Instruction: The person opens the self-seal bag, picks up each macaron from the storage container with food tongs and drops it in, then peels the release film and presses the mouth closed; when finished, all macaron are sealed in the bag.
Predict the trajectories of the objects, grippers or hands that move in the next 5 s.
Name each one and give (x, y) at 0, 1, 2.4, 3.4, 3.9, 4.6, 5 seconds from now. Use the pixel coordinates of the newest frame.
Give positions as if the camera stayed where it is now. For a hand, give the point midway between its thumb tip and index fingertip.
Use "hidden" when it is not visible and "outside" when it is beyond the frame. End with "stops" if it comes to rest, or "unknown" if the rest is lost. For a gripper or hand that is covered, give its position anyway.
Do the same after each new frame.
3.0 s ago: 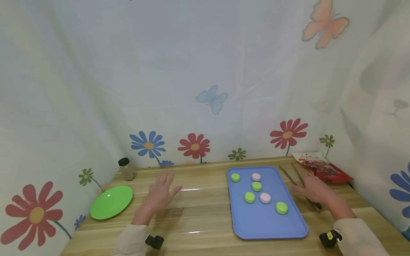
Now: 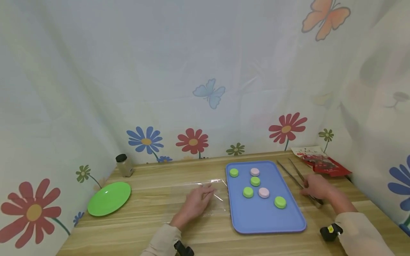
metal food tongs: (299, 181) (281, 174) (282, 175) (228, 188) (219, 186) (216, 189) (216, 188)
pink macaron: (254, 171) (254, 171) (254, 171) hidden hidden (188, 191) (187, 191)
right hand: (297, 188) (287, 178) (287, 181) (239, 188) (229, 186) (225, 189) (224, 189)

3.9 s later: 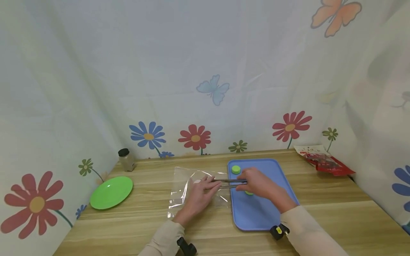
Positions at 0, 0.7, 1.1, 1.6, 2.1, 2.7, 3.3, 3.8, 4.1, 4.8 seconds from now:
metal food tongs: (222, 183) (219, 186) (218, 186) (219, 188) (218, 183) (216, 185) (219, 184) (258, 174) stops
right hand: (232, 184) (227, 187) (226, 187) (228, 187) (224, 184) (224, 186) (230, 186) (266, 178) stops

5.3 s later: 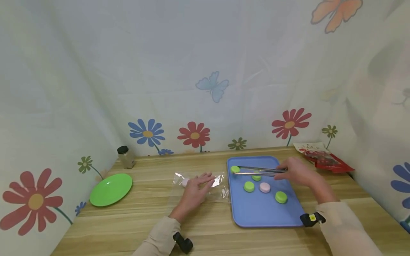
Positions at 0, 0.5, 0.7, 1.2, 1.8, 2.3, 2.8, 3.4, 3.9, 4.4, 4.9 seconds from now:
metal food tongs: (260, 171) (263, 175) (264, 175) (262, 175) (263, 174) (250, 179) (233, 188) (223, 186) (218, 185) (211, 185) (209, 186)
green macaron: (235, 170) (235, 176) (236, 176) (236, 175) (236, 174) (220, 183) (207, 196) hidden hidden (182, 190) (181, 191)
right hand: (269, 175) (272, 177) (272, 175) (270, 176) (270, 173) (258, 178) (241, 185) (231, 184) (225, 185) (219, 184) (216, 186)

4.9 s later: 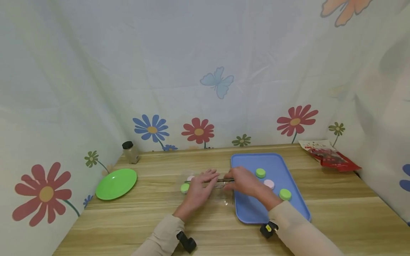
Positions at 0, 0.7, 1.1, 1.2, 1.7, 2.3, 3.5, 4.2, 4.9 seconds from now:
metal food tongs: (212, 183) (216, 179) (215, 177) (216, 177) (218, 176) (214, 181) (268, 174) (286, 174) (257, 180)
green macaron: (260, 173) (260, 173) (260, 173) (260, 173) (260, 173) (260, 173) (260, 173) (260, 172) (227, 180)
right hand: (220, 182) (226, 178) (224, 177) (224, 177) (227, 178) (222, 181) (278, 176) (297, 178) (266, 180)

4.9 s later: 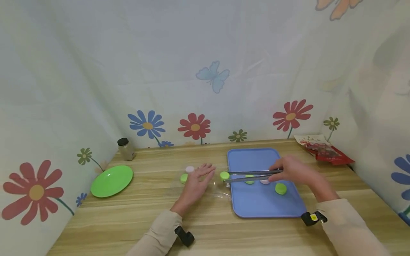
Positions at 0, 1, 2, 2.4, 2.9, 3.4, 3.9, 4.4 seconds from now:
metal food tongs: (254, 175) (224, 174) (218, 176) (211, 178) (208, 180) (208, 180) (230, 175) (269, 167)
green macaron: (225, 176) (203, 176) (188, 182) (182, 184) (180, 186) stops
right hand: (263, 175) (230, 175) (226, 177) (217, 178) (214, 179) (214, 180) (241, 178) (276, 170)

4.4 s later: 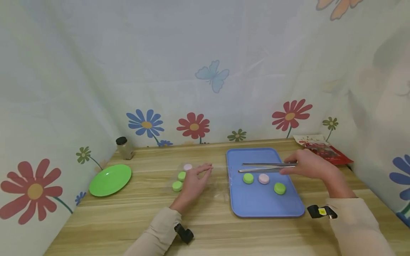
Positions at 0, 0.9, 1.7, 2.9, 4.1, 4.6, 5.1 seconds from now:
metal food tongs: (267, 167) (274, 175) (244, 172) (218, 166) (221, 168) (222, 168) (243, 170)
green macaron: (248, 178) (248, 177) (217, 173) (197, 167) stops
right hand: (274, 170) (282, 175) (251, 173) (226, 169) (229, 171) (229, 170) (252, 171)

